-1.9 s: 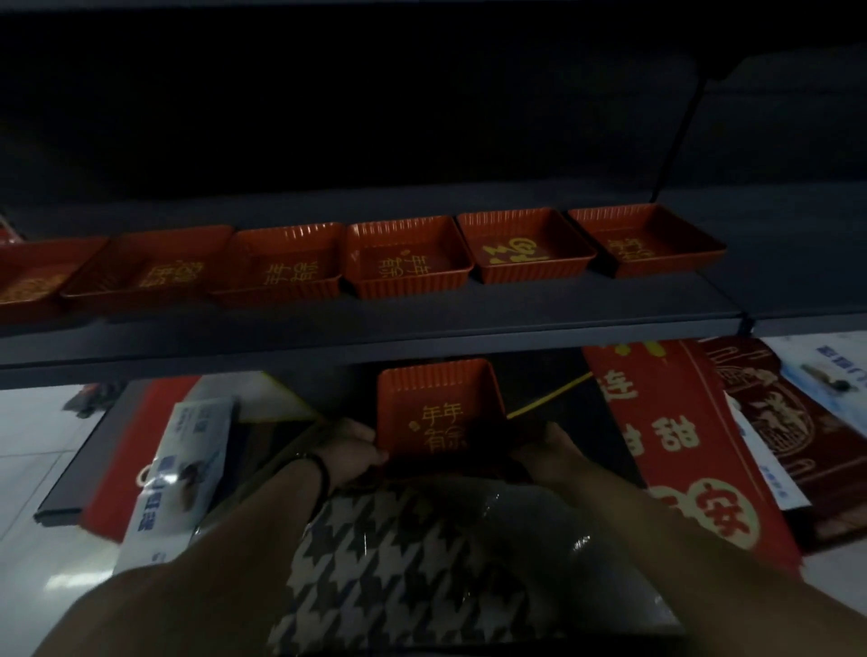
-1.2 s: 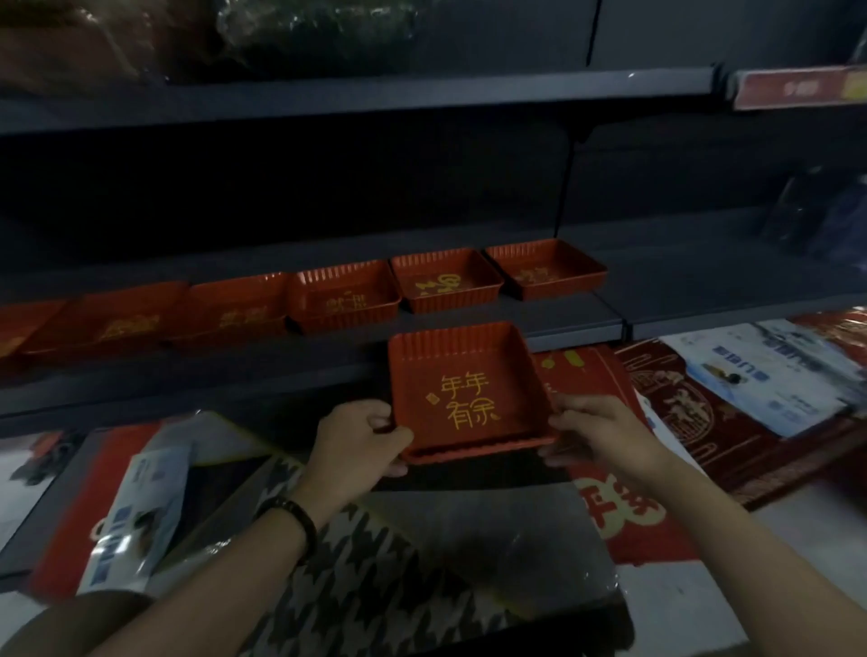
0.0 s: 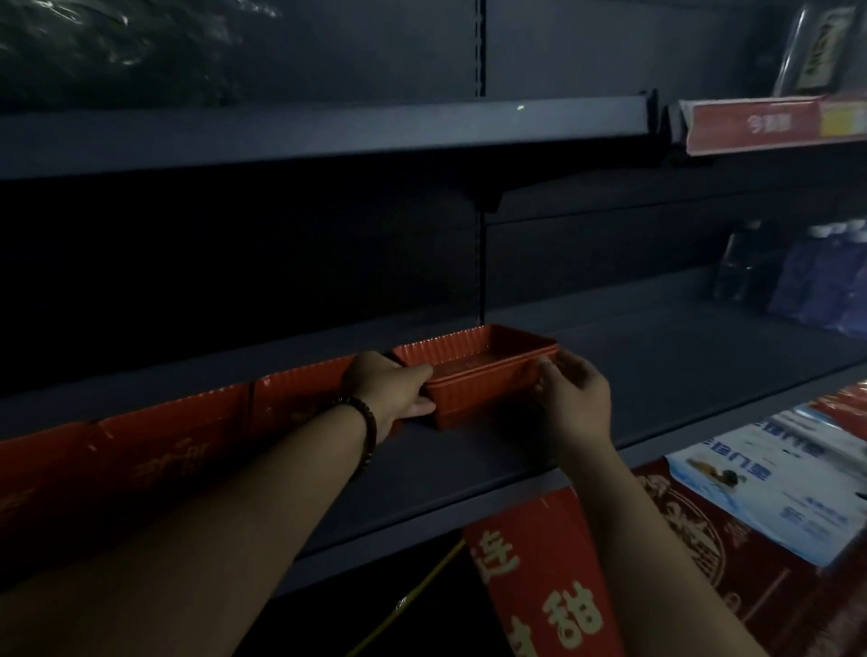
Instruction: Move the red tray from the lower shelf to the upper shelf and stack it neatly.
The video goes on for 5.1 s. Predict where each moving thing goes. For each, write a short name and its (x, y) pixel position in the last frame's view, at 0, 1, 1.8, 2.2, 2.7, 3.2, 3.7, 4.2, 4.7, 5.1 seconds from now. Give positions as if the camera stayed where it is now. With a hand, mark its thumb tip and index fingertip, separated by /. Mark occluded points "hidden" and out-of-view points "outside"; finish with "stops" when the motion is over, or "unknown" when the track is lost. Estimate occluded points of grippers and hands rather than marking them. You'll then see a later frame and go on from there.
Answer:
red tray with 年年有余 lettering: (477, 358) (455, 363) (459, 362) (459, 362) (459, 362) (459, 362) (459, 362) hidden hidden hidden
red tray with gold lettering: (485, 397) (485, 397) (485, 397) (485, 397) (485, 397) (485, 397) (485, 397) (485, 397) (467, 411) (430, 439)
red tray with 福 character: (309, 390) (309, 390) (319, 413) (290, 446) (288, 496) (314, 506) (377, 395) (459, 353) (459, 363) (427, 387)
left hand: (432, 374)/(430, 380) (346, 429)/(353, 425) (195, 545)/(184, 486) (190, 576)/(191, 504) (272, 612)/(258, 563) (257, 618)/(233, 615) (320, 463)/(314, 440) (427, 381)/(422, 367) (430, 393)/(432, 405) (382, 425)/(383, 438)
right hand: (538, 356)/(541, 351) (482, 394)/(492, 360) (372, 485)/(373, 418) (349, 529)/(357, 487) (290, 647)/(282, 579) (419, 536)/(408, 520) (467, 413)/(467, 390) (529, 372)/(535, 335) (496, 390)/(519, 356) (484, 418)/(487, 387)

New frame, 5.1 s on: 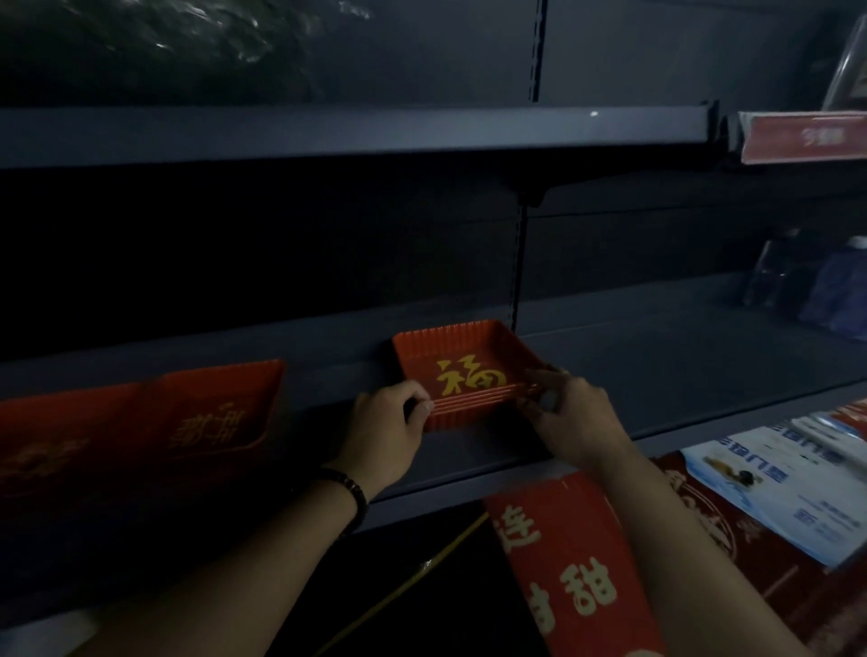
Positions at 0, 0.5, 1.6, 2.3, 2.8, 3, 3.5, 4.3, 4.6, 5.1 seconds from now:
red tray with gold lettering: (474, 412) (352, 487) (385, 451) stops
red tray with 福 character: (469, 367) (345, 422) (369, 400) (369, 400) (369, 400) (369, 400) (369, 400) hidden hidden hidden
red tray with 年年有余 lettering: (210, 413) (210, 413) (205, 427) (209, 475) (179, 514) (167, 532) (197, 434) (382, 386) (382, 384) (375, 395)
left hand: (430, 397)/(430, 409) (286, 486)/(289, 480) (181, 492)/(183, 453) (85, 610)/(103, 533) (11, 641)/outside outside (12, 538)/outside (325, 421)/(319, 408) (328, 429)/(322, 429) (261, 471)/(263, 429)
right hand: (522, 398)/(524, 371) (396, 495)/(406, 425) (305, 461)/(316, 448) (189, 572)/(212, 514) outside/(132, 586) outside/(136, 599) (225, 511)/(236, 485) (447, 406)/(454, 353) (439, 420)/(452, 363) (380, 447)/(388, 404)

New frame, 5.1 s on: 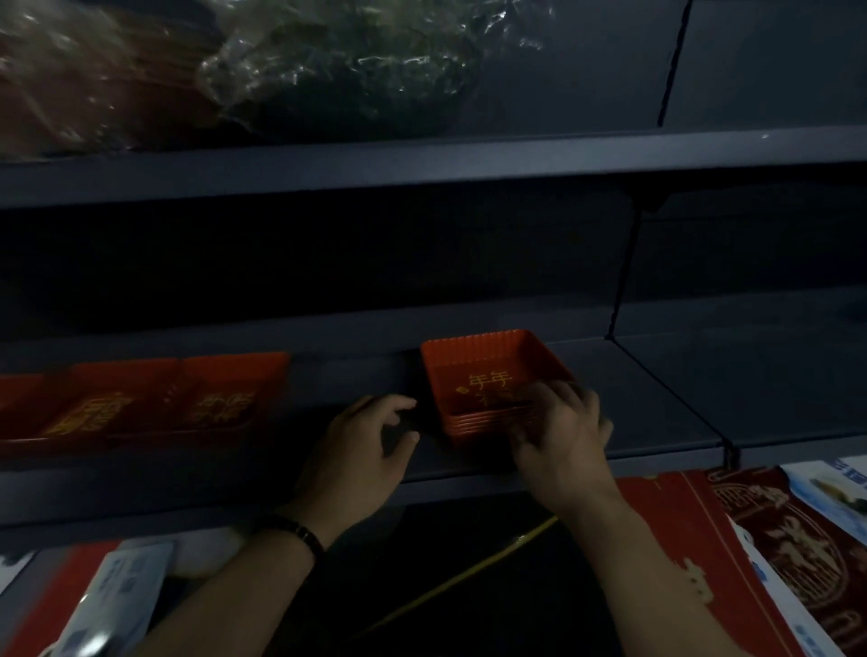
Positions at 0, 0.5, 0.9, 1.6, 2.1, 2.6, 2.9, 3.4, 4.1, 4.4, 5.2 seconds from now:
red tray with 年年有余 lettering: (226, 396) (226, 396) (226, 399) (251, 416) (283, 429) (309, 433) (326, 398) (467, 350) (494, 368) stops
left hand: (414, 433)/(414, 398) (206, 478)/(208, 463) (165, 482)/(178, 454) (216, 492)/(218, 447) (218, 495)/(188, 483) (217, 476)/(198, 481) (243, 457)/(225, 455) (420, 383)/(405, 382) (468, 395)/(457, 392) (466, 424)/(462, 400) (102, 491)/(110, 490)
right hand: (513, 424)/(517, 388) (325, 469)/(316, 442) (254, 451)/(241, 398) (212, 509)/(231, 463) (324, 472)/(332, 435) (349, 466)/(349, 458) (382, 430)/(369, 421) (550, 365)/(541, 335) (567, 392)/(552, 368) (547, 413)/(559, 372) (284, 501)/(267, 479)

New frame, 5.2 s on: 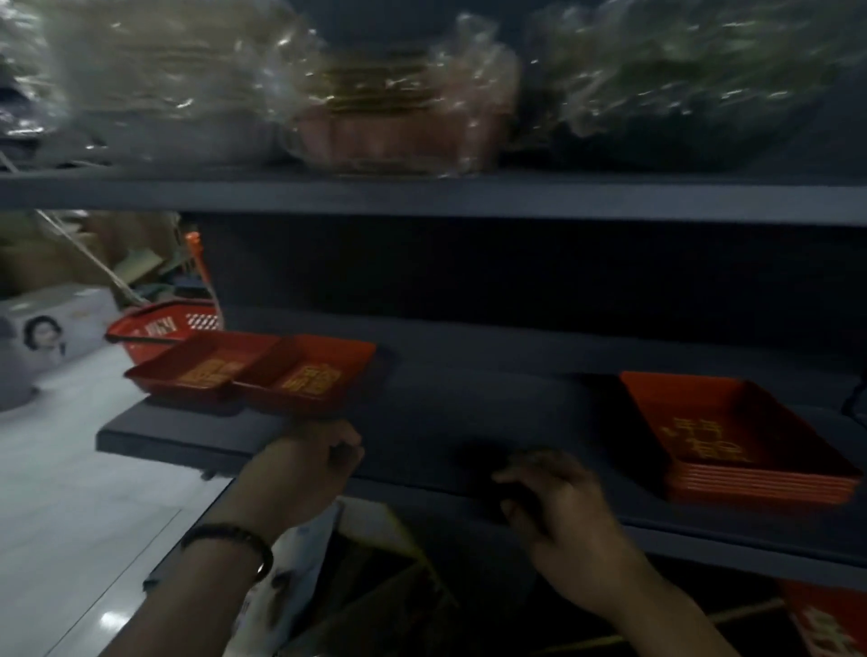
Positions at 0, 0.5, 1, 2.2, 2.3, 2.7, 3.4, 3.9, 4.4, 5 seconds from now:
red tray with 招财进宝 lettering: (308, 374) (311, 374) (320, 380) (423, 430) (433, 435) (480, 443) (685, 399) (708, 418) (687, 422) (715, 421)
left hand: (355, 453)/(358, 453) (294, 438)/(297, 432) (278, 419)/(283, 405) (328, 464)/(346, 441) (348, 474)/(360, 460) (406, 476)/(413, 465) (670, 425)/(677, 390) (709, 442)/(715, 420) (689, 457)/(698, 438) (483, 460)/(491, 469)
right hand: (509, 508)/(491, 481) (322, 419)/(320, 384) (317, 423)/(315, 395) (450, 478)/(455, 479) (471, 489)/(470, 484) (549, 483)/(541, 470) (863, 442)/(864, 406) outside (813, 491)/(854, 444) (677, 486)/(666, 448)

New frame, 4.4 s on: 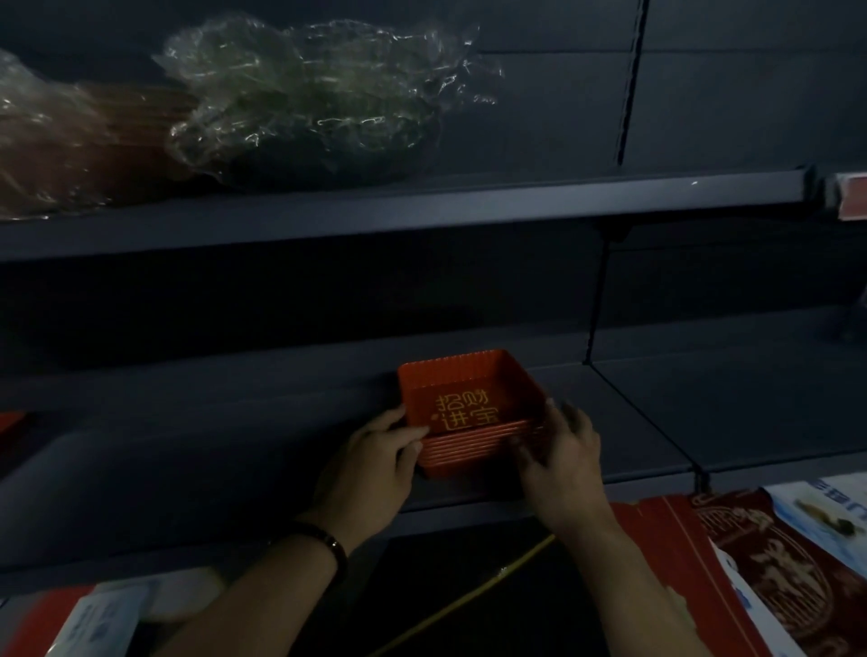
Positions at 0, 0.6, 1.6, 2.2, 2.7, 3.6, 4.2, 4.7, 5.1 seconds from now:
red tray with 招财进宝 lettering: outside outside outside outside (94, 498) (225, 483) (281, 445) (441, 385) (481, 391)
left hand: (420, 439)/(433, 419) (222, 498)/(233, 505) outside outside outside/(11, 563) (107, 574)/(80, 574) (162, 499)/(151, 484) (367, 414)/(364, 392) (433, 408)/(436, 393)
right hand: (517, 440)/(545, 393) (407, 469)/(396, 437) outside outside (52, 550)/(69, 534) (254, 511)/(250, 503) (311, 451)/(301, 446) (509, 374)/(505, 359) (556, 381)/(555, 363)

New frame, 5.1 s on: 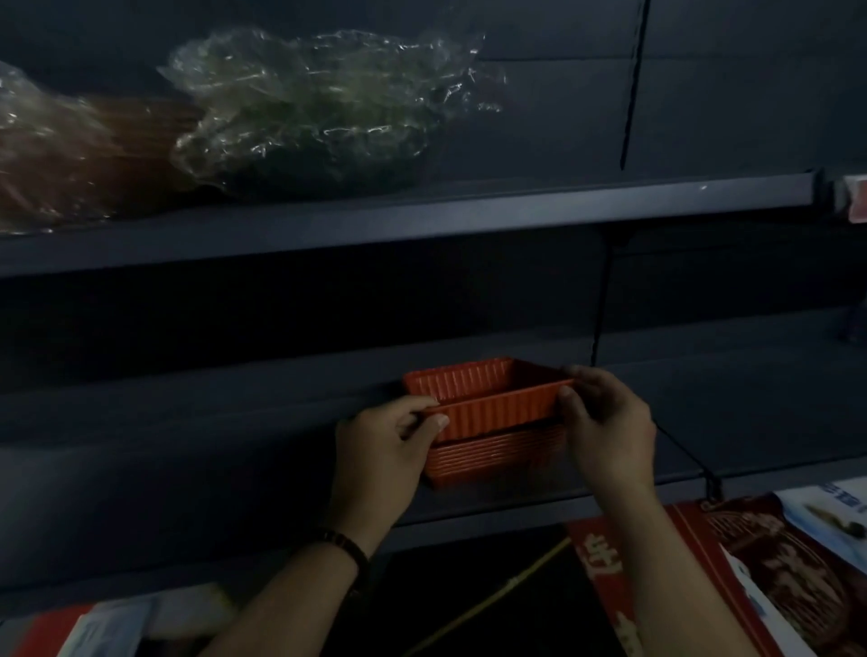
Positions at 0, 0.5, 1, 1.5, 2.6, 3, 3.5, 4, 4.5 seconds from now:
red tray with 招财进宝 lettering: (488, 398) (479, 407) (480, 410) (479, 421) outside (696, 1) (601, 90) (571, 75) (563, 75)
left hand: (442, 417)/(444, 402) (439, 438)/(435, 430) (419, 419)/(438, 420) (405, 421)/(427, 422) outside outside/(578, 20) (509, 49)/(537, 95) (402, 1)/outside (496, 77)/(496, 4)
right hand: (565, 388)/(564, 369) (559, 411)/(559, 397) (556, 406)/(539, 426) (569, 420)/(544, 430) outside outside (717, 55)/(676, 95) (599, 82)/(600, 35) (575, 100)/(547, 92)

